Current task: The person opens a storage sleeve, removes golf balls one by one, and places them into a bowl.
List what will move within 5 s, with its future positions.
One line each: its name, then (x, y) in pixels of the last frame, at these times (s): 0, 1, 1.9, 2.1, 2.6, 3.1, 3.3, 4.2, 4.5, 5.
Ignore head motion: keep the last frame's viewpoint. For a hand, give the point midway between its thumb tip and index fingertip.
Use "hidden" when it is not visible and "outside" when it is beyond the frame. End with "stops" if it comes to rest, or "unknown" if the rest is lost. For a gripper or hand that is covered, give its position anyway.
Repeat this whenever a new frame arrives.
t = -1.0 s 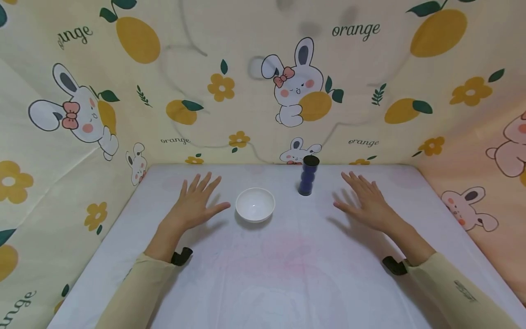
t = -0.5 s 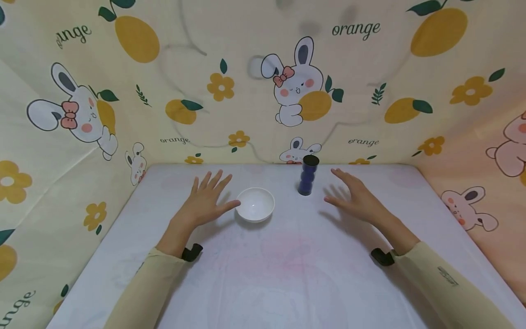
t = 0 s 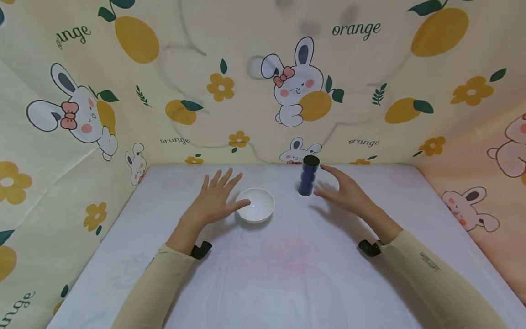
clear plastic storage sleeve: (307, 177) (307, 177) (302, 183) (302, 184) (301, 190) (301, 196) stops
black round cap: (311, 161) (311, 161) (295, 168) (292, 171) (285, 182) (282, 188) stops
blue golf ball: (309, 169) (309, 170) (299, 177) (297, 179) (294, 187) (291, 192) stops
blue golf ball: (307, 178) (307, 178) (303, 185) (303, 186) (303, 191) (302, 197) stops
blue golf ball: (306, 187) (305, 189) (306, 193) (309, 192) (312, 196) stops
right hand: (322, 178) (312, 175) (304, 182) (303, 184) (302, 192) (301, 198) stops

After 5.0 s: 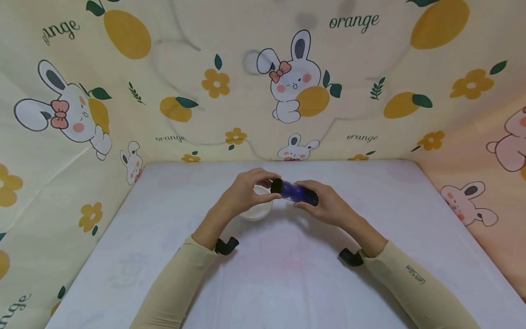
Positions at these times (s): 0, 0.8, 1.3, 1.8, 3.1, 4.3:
black round cap: (276, 186) (277, 186) (276, 189) (277, 186) (273, 183) (255, 184)
left hand: (285, 189) (284, 189) (283, 192) (284, 189) (280, 185) (261, 185)

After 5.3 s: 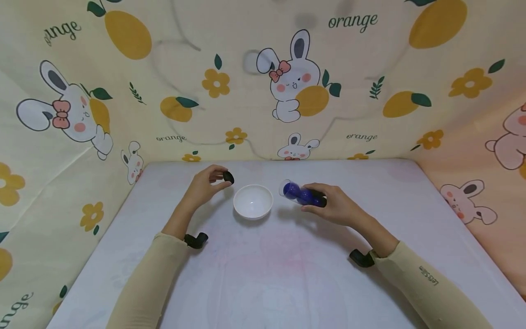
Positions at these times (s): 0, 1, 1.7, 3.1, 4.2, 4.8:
black round cap: (228, 177) (222, 188) (220, 189) hidden (218, 192) (218, 192)
left hand: (234, 177) (227, 187) (224, 188) (263, 179) (281, 190) (280, 191)

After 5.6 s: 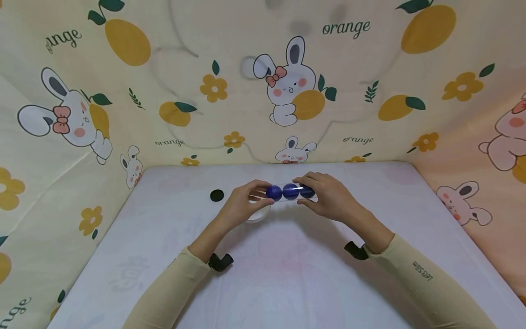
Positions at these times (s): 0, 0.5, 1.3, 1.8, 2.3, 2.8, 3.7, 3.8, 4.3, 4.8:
blue golf ball: (274, 193) (271, 194) (264, 188) (259, 192) (256, 196) (257, 201) (258, 207) (257, 208) (253, 213) (253, 213)
left hand: (278, 194) (277, 195) (269, 189) (265, 193) (262, 198) (262, 201) (263, 200) (263, 198) (269, 191) (274, 193)

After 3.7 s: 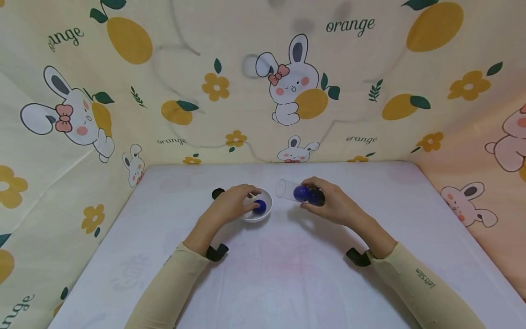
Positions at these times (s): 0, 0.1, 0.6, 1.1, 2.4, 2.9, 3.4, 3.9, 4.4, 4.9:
blue golf ball: (301, 194) (301, 194) (299, 193) (298, 195) (299, 194) (292, 194) (276, 195) (273, 196) (269, 194) (262, 190)
blue golf ball: (315, 196) (315, 196) (314, 196) (313, 197) (315, 195) (311, 193) (297, 193) (290, 196) stops
left hand: (265, 200) (265, 197) (271, 190) (276, 193) (279, 195) (279, 196) (280, 197) (279, 197) (276, 195) (268, 191)

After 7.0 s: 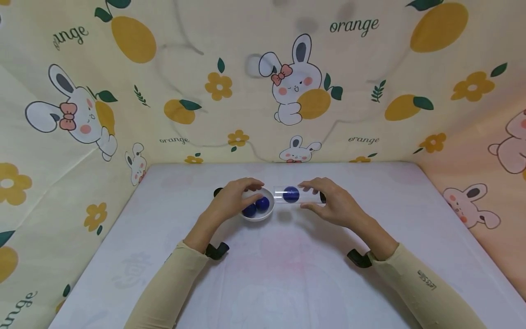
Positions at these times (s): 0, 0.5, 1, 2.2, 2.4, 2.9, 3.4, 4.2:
blue golf ball: (291, 195) (292, 193) (291, 192) (277, 193) (273, 193) (269, 190) (264, 188) (256, 191)
left hand: (268, 192) (274, 190) (278, 192) (278, 194) (279, 194) (275, 191) (270, 188) (262, 191)

